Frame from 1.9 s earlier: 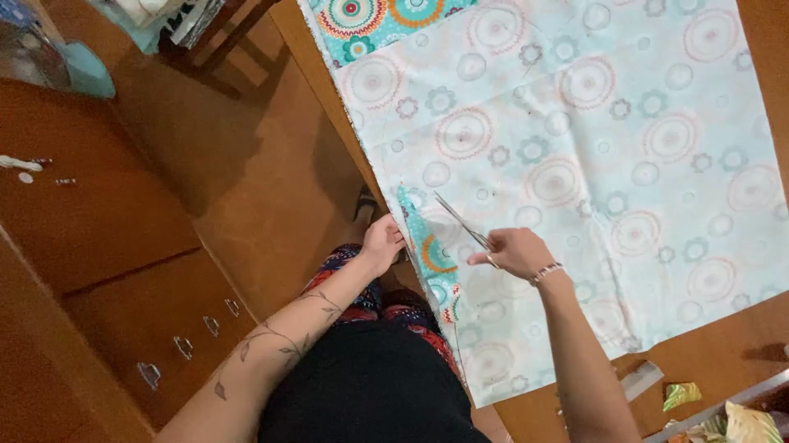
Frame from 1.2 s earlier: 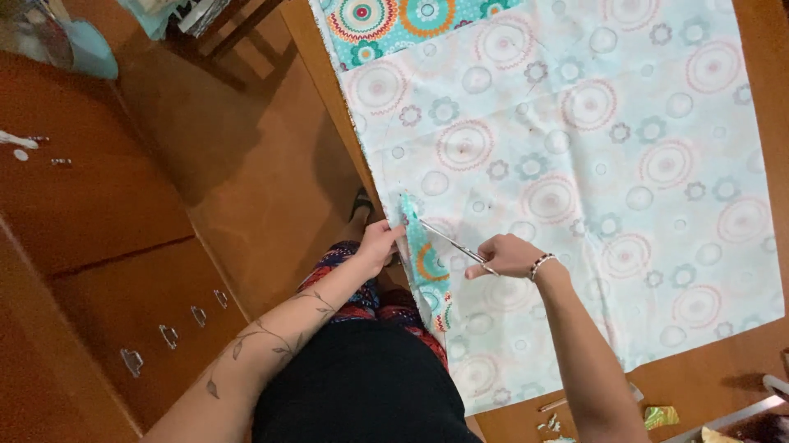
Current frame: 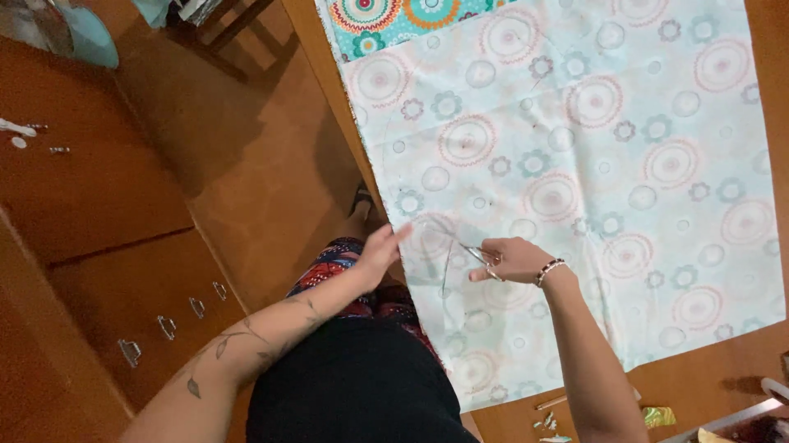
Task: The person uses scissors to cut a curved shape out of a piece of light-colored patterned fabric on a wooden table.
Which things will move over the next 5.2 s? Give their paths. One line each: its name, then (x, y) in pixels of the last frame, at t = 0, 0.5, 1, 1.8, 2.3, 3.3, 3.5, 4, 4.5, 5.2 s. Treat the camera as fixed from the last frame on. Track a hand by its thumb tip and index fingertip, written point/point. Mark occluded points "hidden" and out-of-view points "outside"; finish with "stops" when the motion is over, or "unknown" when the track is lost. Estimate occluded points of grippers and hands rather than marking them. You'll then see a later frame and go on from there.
silver metal scissors: (473, 252) (460, 244) (430, 232) (427, 231) (428, 233) (423, 233) (421, 229) (419, 228) (417, 229) (412, 225)
left hand: (414, 224)/(414, 225) (412, 223)/(409, 228) (412, 223)/(409, 228) (413, 228)/(407, 232) (413, 227)/(406, 234) (399, 210)/(393, 216) stops
right hand: (469, 285)/(494, 270) (472, 273)/(492, 270) (432, 251)/(447, 255) (430, 254)/(450, 258) (428, 259)/(451, 262) (424, 259)/(447, 267) (419, 252)/(442, 261) (420, 253)/(442, 261) (413, 254)/(439, 263) (406, 247)/(427, 261)

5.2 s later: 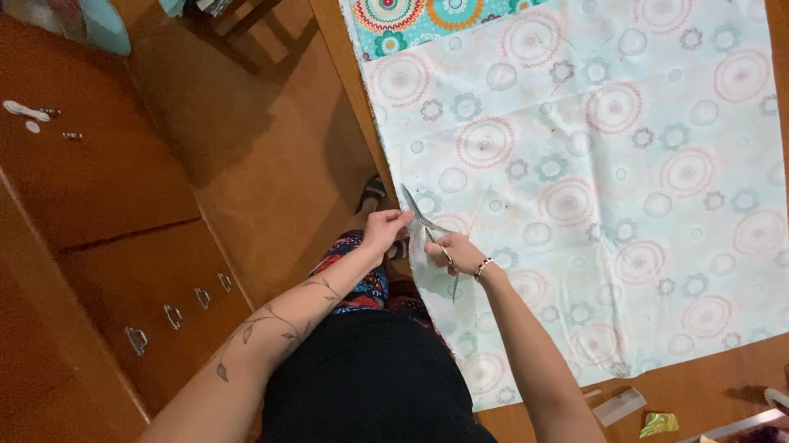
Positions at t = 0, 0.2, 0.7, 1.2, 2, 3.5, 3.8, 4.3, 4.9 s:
silver metal scissors: (425, 225) (424, 226) (423, 225) (420, 223) (415, 216) (406, 198) (405, 198) (405, 190) (422, 167)
large pale patterned fabric sheet: (582, 185) (582, 184) (581, 185) (582, 185) (583, 185) (579, 187) (579, 187) (579, 188) (581, 168)
left hand: (414, 212)/(409, 219) (414, 211)/(409, 218) (413, 213)/(408, 222) (412, 213)/(409, 221) (410, 211)/(406, 222) (400, 214)/(398, 223) (399, 214)/(393, 225) (397, 215)/(394, 222) (393, 217)/(392, 223)
right hand: (419, 247)/(439, 261) (417, 248)/(437, 262) (413, 248)/(437, 262) (412, 248)/(432, 264) (405, 240)/(425, 257) (393, 215)/(409, 236) (390, 216)/(406, 238) (387, 209)/(407, 231) (425, 185)/(448, 191)

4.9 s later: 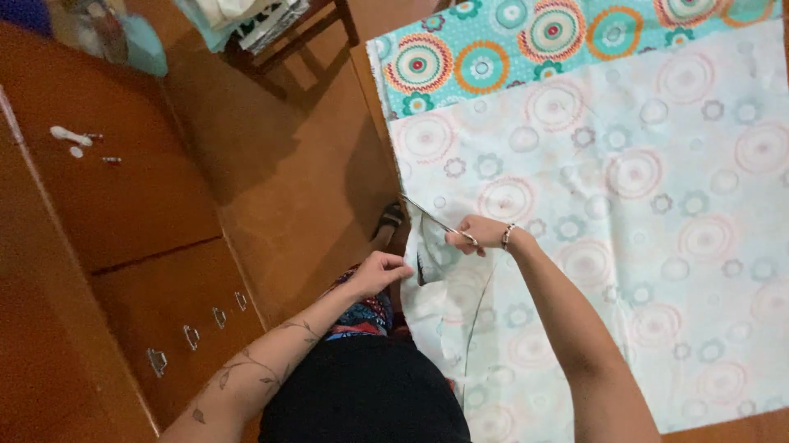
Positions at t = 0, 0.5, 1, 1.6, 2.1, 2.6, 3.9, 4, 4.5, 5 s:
silver metal scissors: (443, 225) (463, 211) (557, 321) (583, 353) (583, 353) (578, 345) outside outside outside outside
large pale patterned fabric sheet: (598, 228) (592, 238) (592, 238) (592, 238) (592, 238) (592, 238) (592, 238) (592, 238) (598, 307) (601, 311)
pointed pale fabric offcut: (429, 310) (446, 309) (521, 289) outside outside outside stops
left hand: (411, 271)/(410, 277) (431, 278)/(429, 282) (524, 263)/(527, 271) (578, 393)/(570, 377) (495, 338)/(520, 307) (488, 341)/(522, 297) (451, 391)/(465, 369) (444, 399)/(459, 383) (467, 434)/(462, 421) (468, 430)/(463, 423)
right hand: (444, 241)/(466, 249) (454, 233)/(462, 253) (536, 341)/(563, 335) outside outside (551, 351)/(575, 351) (481, 416)/(488, 439) (472, 433)/outside outside outside

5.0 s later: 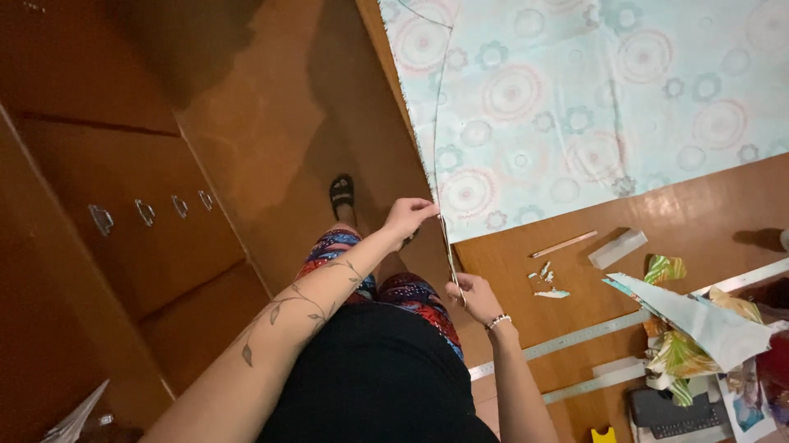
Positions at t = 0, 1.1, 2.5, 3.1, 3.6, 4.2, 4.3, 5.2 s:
silver metal scissors: (451, 261) (453, 248) (446, 247) (446, 235) (446, 235) (442, 226) (442, 226) (440, 215)
large pale patterned fabric sheet: (579, 74) (577, 77) (572, 82) stops
right hand: (436, 286)/(449, 296) (441, 263)/(453, 275) (434, 266)/(442, 282) (435, 253)/(449, 268) (429, 256)/(446, 275) (432, 246)/(444, 262) (433, 245)/(444, 262) (423, 235)/(442, 256)

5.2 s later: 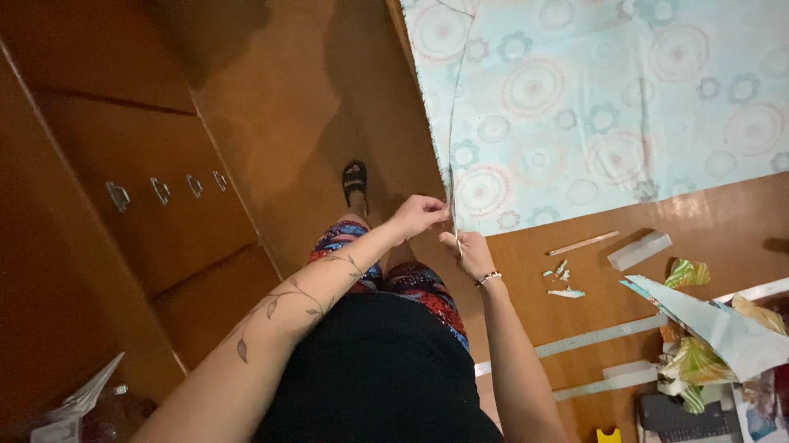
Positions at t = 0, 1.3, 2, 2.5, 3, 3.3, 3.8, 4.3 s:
silver metal scissors: (454, 215) (452, 194) (446, 197) (446, 198) (450, 191) (450, 184) (449, 183) (450, 170)
large pale patterned fabric sheet: (598, 78) (596, 75) (607, 85) (607, 85) (606, 70) (606, 63) (603, 67) (602, 60)
left hand: (450, 213)/(447, 213) (445, 218)/(446, 214) (529, 231)/(526, 227) (567, 260)/(568, 258) (444, 143)/(436, 149) (445, 146)/(438, 152) (451, 146)/(438, 149) (443, 128)/(433, 129)
right hand: (436, 233)/(455, 255) (435, 212)/(451, 235) (435, 219)/(437, 231) (427, 207)/(437, 230) (436, 205)/(442, 230) (434, 199)/(445, 225) (430, 198)/(446, 222) (436, 186)/(441, 214)

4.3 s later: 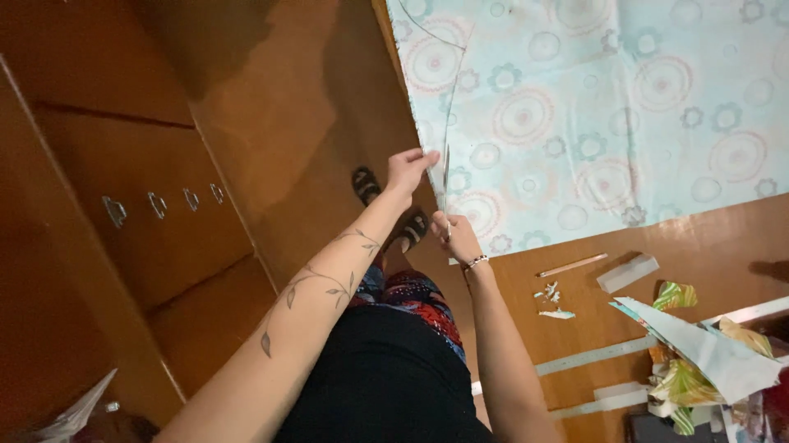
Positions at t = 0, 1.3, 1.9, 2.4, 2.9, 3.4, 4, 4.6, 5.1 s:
silver metal scissors: (445, 194) (447, 183) (448, 169) (449, 156) (448, 158) (451, 143) (454, 127) (455, 119) (454, 115)
large pale patterned fabric sheet: (592, 89) (587, 71) (584, 59) (587, 61) (582, 50) (571, 52) (576, 52) (572, 40) (571, 41)
left hand: (438, 152)/(428, 152) (441, 157)/(432, 157) (439, 159)/(433, 160) (439, 132)/(430, 139) (443, 126)/(433, 134) (438, 127)/(429, 135) (436, 115)/(424, 126) (439, 101)/(418, 114) (439, 101)/(425, 115)
right hand: (431, 210)/(436, 236) (428, 196)/(439, 222) (429, 183)/(441, 212) (431, 173)/(442, 200) (426, 176)/(441, 201) (430, 159)/(446, 187) (435, 146)/(441, 173) (436, 131)/(438, 164) (427, 127)/(430, 159)

